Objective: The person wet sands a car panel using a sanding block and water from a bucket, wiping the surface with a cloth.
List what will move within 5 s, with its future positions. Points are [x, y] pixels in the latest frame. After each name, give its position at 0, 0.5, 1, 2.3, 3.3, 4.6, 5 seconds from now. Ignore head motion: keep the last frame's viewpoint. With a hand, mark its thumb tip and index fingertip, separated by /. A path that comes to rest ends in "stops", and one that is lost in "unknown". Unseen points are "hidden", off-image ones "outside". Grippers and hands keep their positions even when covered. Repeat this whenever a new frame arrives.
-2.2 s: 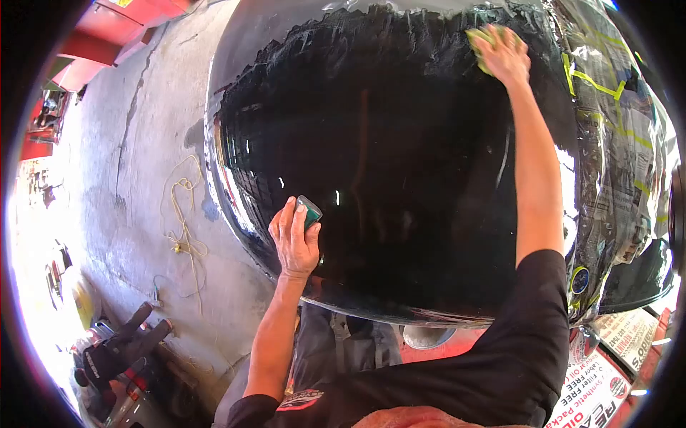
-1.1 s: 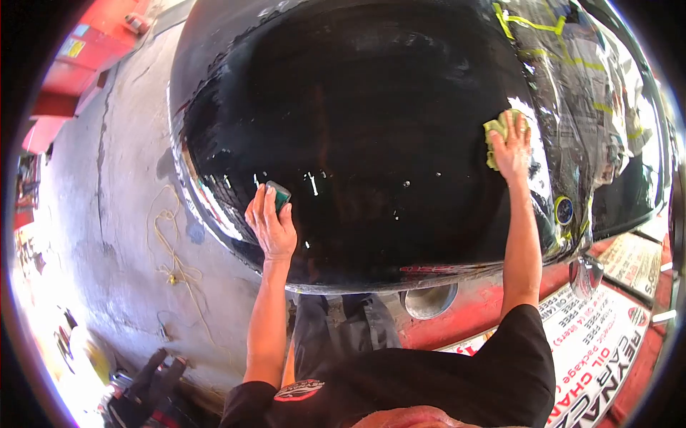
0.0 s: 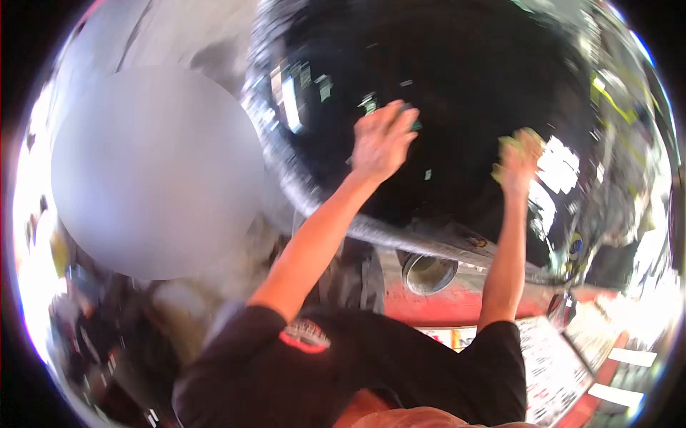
green sanding block with sandpaper: [409, 117] [403, 117] [410, 119] [167, 110] [278, 20] [264, 35] outside
yellow-green cloth: [512, 156] [528, 176] [522, 173] [309, 122] [332, 64] stops
left hand: [411, 137]/[411, 114] [412, 134]/[410, 112] [412, 135]/[412, 112] [168, 112]/[167, 100] [278, 28]/[277, 14] [263, 42]/[263, 30] [276, 5]/outside
right hand: [508, 146]/[520, 131] [523, 166]/[537, 159] [522, 162]/[536, 152] [300, 118]/[314, 105] [326, 63]/[344, 47] stops

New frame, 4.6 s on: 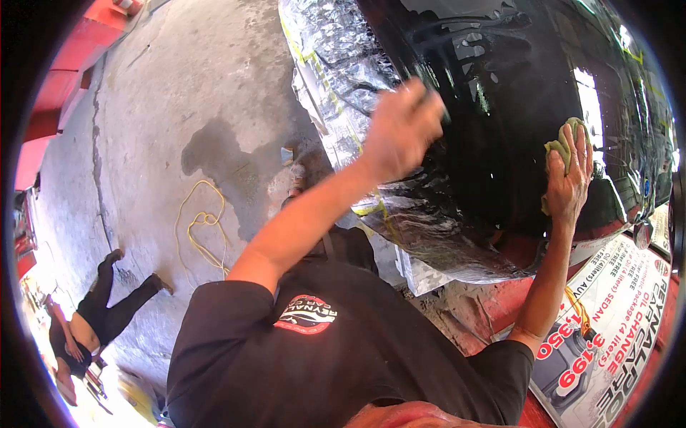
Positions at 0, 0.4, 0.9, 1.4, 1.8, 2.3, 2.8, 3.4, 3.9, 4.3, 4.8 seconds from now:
green sanding block with sandpaper: [436, 104] [385, 17] [428, 36] [519, 108] [586, 88] [572, 65] [476, 26] [502, 5] [585, 24] outside outside
yellow-green cloth: [563, 151] [562, 151] [563, 151] [571, 143] [580, 148] [603, 167] stops
left hand: [432, 117]/[435, 94] [394, 38]/[387, 18] [430, 58]/[432, 39] [501, 127]/[525, 117] [572, 88]/[586, 86] [557, 63]/[577, 67] [459, 28]/[499, 29] [490, 6]/[517, 8] [575, 17]/[581, 19] outside outside
right hand: [557, 151]/[566, 126] [557, 151]/[566, 127] [556, 152]/[566, 128] [555, 151]/[571, 131] [565, 158]/[581, 139] [598, 167]/[607, 155] stops

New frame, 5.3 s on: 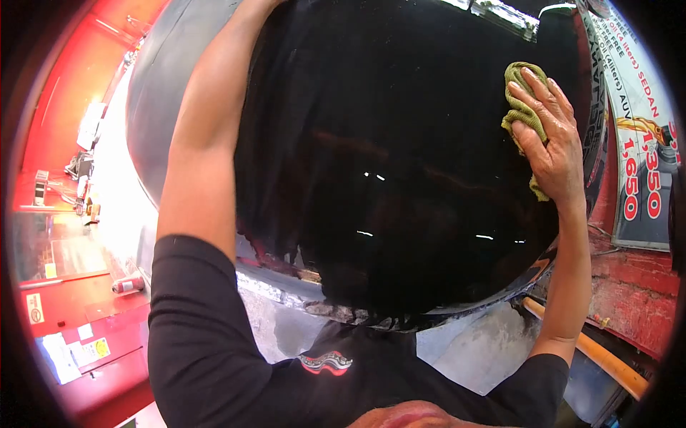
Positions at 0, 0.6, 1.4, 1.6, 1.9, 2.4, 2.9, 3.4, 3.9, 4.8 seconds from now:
green sanding block with sandpaper: hidden hidden hidden hidden [219, 187] [269, 130] [343, 67] [367, 161] [346, 192] [313, 246]
left hand: outside [264, 3]/outside outside [277, 5]/outside [219, 193]/[223, 172] unknown

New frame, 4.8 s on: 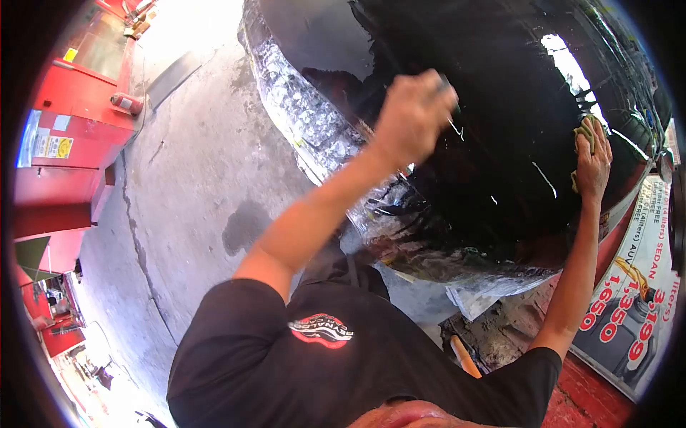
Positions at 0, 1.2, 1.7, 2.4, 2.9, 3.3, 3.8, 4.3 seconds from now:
green sanding block with sandpaper: [448, 93] hidden hidden outside [340, 31] [331, 38] [320, 47] [309, 57]
left hand: [442, 105]/[445, 97] [370, 7]/outside outside [416, 12]/[422, 4] [354, 52]/[349, 38] [329, 54]/[320, 41] [305, 60]/[295, 49] [320, 68]/[309, 57]

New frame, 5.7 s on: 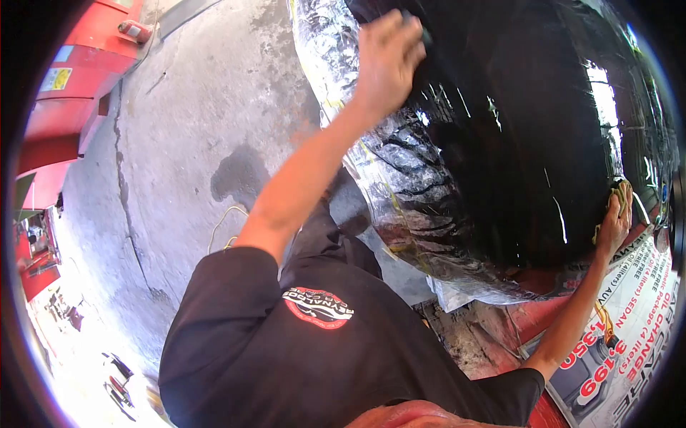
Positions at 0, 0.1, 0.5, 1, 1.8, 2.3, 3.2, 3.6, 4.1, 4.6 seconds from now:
green sanding block with sandpaper: [419, 33] [422, 57] [420, 65] [407, 61] [443, 127] [479, 132] [435, 18] [576, 13] [460, 29] [615, 64]
left hand: [420, 47]/[419, 25] [419, 69]/[421, 46] [415, 68]/[414, 45] [402, 69]/[401, 47] [432, 123]/[436, 101] [468, 130]/[483, 112] [430, 26]/[441, 10] [572, 14]/[575, 11] [444, 34]/[478, 33] [611, 63]/[617, 64]

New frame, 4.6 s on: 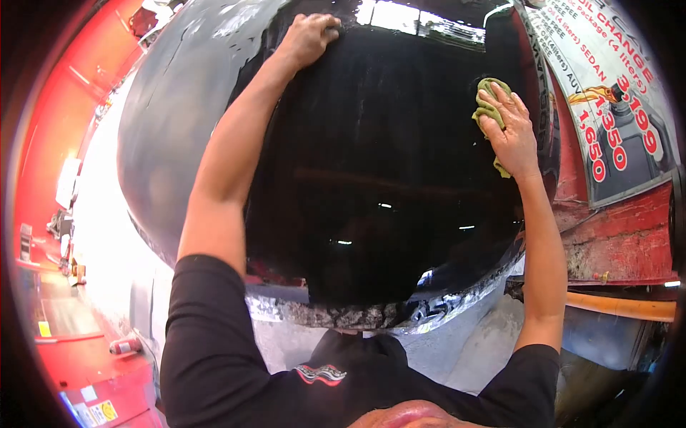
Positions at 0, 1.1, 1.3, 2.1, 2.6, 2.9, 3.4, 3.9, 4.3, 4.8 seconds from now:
green sanding block with sandpaper: [334, 29] [237, 159] [283, 29] [307, 28] [296, 108] [300, 118] [305, 131] [278, 126] [261, 123] hidden
left hand: [331, 35]/[334, 24] [237, 166]/[241, 143] [282, 31]/[284, 26] [299, 32]/[303, 24] [280, 125]/[296, 105] [345, 6]/[347, 3] [290, 133]/[314, 114] [335, 23]/[334, 21] [251, 140]/[261, 118] [302, 16]/[304, 13]

